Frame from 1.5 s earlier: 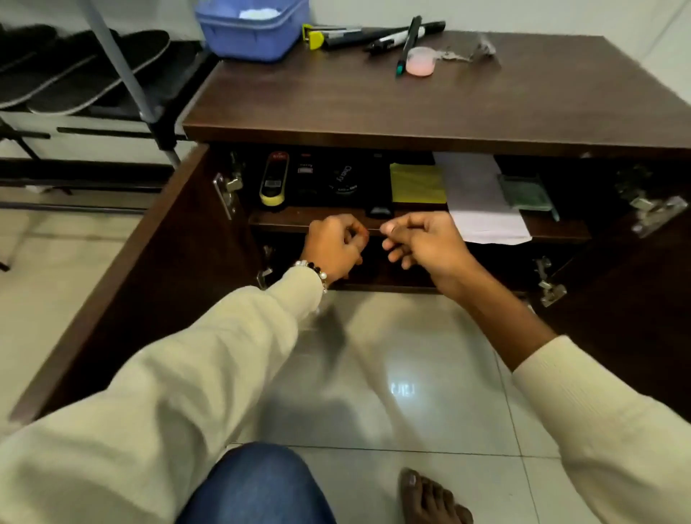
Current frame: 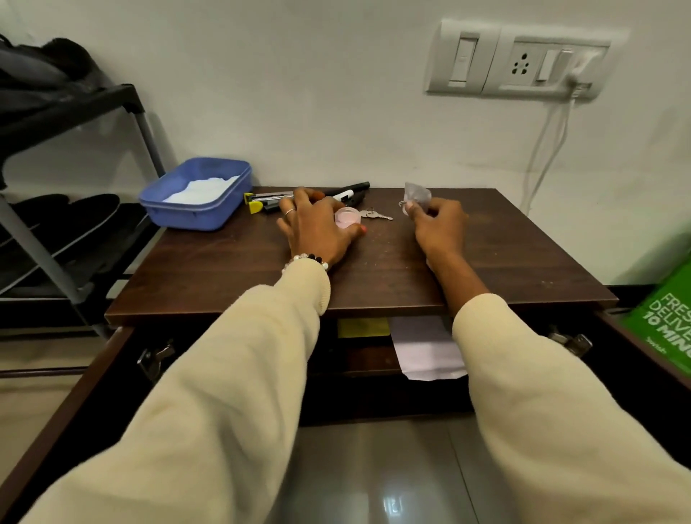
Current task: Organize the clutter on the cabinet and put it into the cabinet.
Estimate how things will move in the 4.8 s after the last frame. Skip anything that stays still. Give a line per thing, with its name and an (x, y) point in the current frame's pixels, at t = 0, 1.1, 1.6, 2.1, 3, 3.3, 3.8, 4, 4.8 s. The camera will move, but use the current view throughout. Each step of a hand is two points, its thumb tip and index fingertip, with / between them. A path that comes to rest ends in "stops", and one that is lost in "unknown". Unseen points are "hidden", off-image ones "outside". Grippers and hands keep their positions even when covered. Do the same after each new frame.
small round pink container: (347, 218) (304, 429) (308, 405) (312, 383) stops
small clear plastic packet: (416, 198) (355, 431) (340, 403) (329, 380) stops
black marker with green end: (354, 200) (354, 200) (354, 200) (354, 200) (354, 200) (354, 200) (341, 205) (342, 207) (387, 313)
silver keys: (375, 215) (375, 215) (375, 215) (375, 215) (375, 215) (375, 215) (359, 217) (363, 216) (438, 408)
left hand: (364, 220)/(342, 201) (315, 439)/(301, 423) (315, 384)/(306, 372) (309, 391)/(300, 389) (341, 229)/(342, 239) (323, 230)/(304, 214) (327, 216)/(308, 207) (327, 215)/(309, 206) (363, 376)/(365, 370)
right hand: (408, 200)/(408, 211) (360, 447)/(355, 437) (336, 385)/(343, 384) (347, 400)/(346, 395) (414, 242)/(412, 247) (382, 230)/(394, 215) (368, 212)/(376, 216) (370, 219)/(375, 222) (444, 388)/(430, 378)

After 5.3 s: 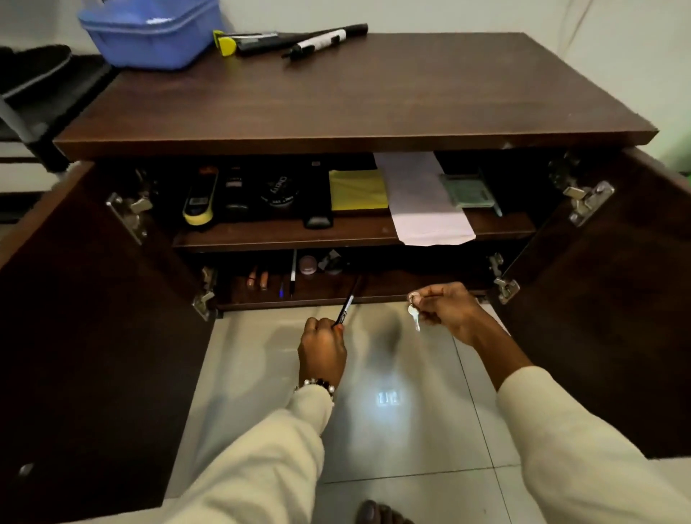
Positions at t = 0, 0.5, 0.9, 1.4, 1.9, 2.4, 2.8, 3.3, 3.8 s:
black marker with green end: (347, 306) (360, 269) hidden hidden hidden hidden hidden hidden hidden
silver keys: (415, 313) (390, 274) hidden hidden hidden hidden hidden hidden hidden
long black pen: (300, 39) (300, 39) (300, 39) (300, 39) (300, 39) (300, 39) (300, 39) (309, 38) (341, 20)
white marker with black cap: (316, 43) (316, 43) (316, 43) (316, 43) (316, 43) (316, 43) (316, 43) (334, 25) (401, 39)
left hand: (335, 323)/(333, 329) (352, 277)/(353, 284) (361, 274)/(357, 279) (353, 281)/(354, 278) (314, 217)/(316, 205) (235, 52)/(229, 44) (258, 46)/(252, 28) (270, 40)/(261, 30) (280, 56)/(275, 54)
right hand: (413, 300)/(410, 301) (396, 264)/(397, 261) (391, 258)/(392, 253) (397, 280)/(385, 278) (358, 198)/(349, 200) (326, 72)/(330, 70) (289, 46)/(307, 15) (322, 39)/(330, 32) (382, 40)/(407, 31)

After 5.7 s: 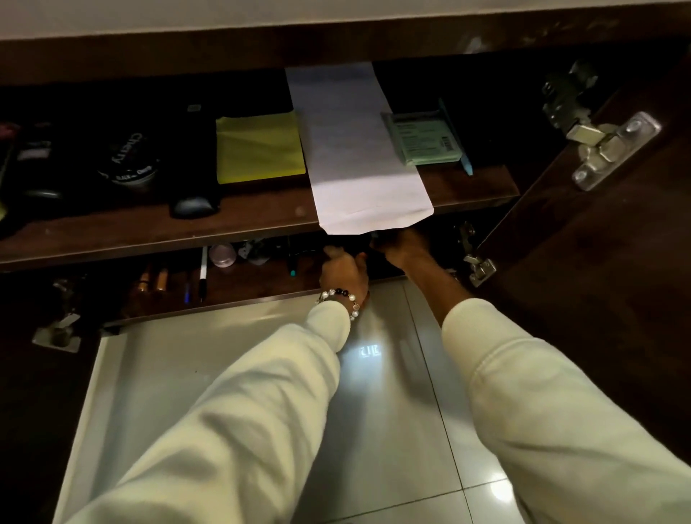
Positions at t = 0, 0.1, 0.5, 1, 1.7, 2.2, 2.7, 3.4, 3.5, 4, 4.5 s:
yellow and silver stapler: outside outside outside outside outside outside outside (390, 277) (409, 305) (413, 247) hidden
left hand: (357, 254)/(328, 252) (359, 252)/(328, 252) (345, 262)/(331, 258) (316, 287)/(324, 292) outside outside outside (271, 283)/(277, 281) (300, 308)/(306, 305) (338, 293)/(345, 284) (325, 281)/(338, 274)

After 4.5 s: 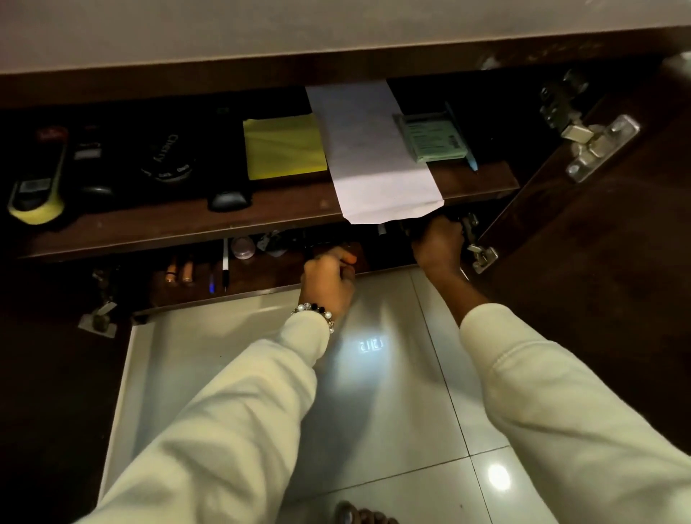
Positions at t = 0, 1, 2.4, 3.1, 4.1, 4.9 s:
dark brown cabinet door: (49, 378) (99, 398) (164, 259) (113, 251) outside outside
dark brown cabinet door: (605, 254) (605, 254) (605, 254) (605, 254) (533, 268) (407, 222)
left hand: (341, 269)/(352, 263) outside outside (97, 254)/(81, 166) (601, 261)/(584, 250) (319, 179)/(332, 113)

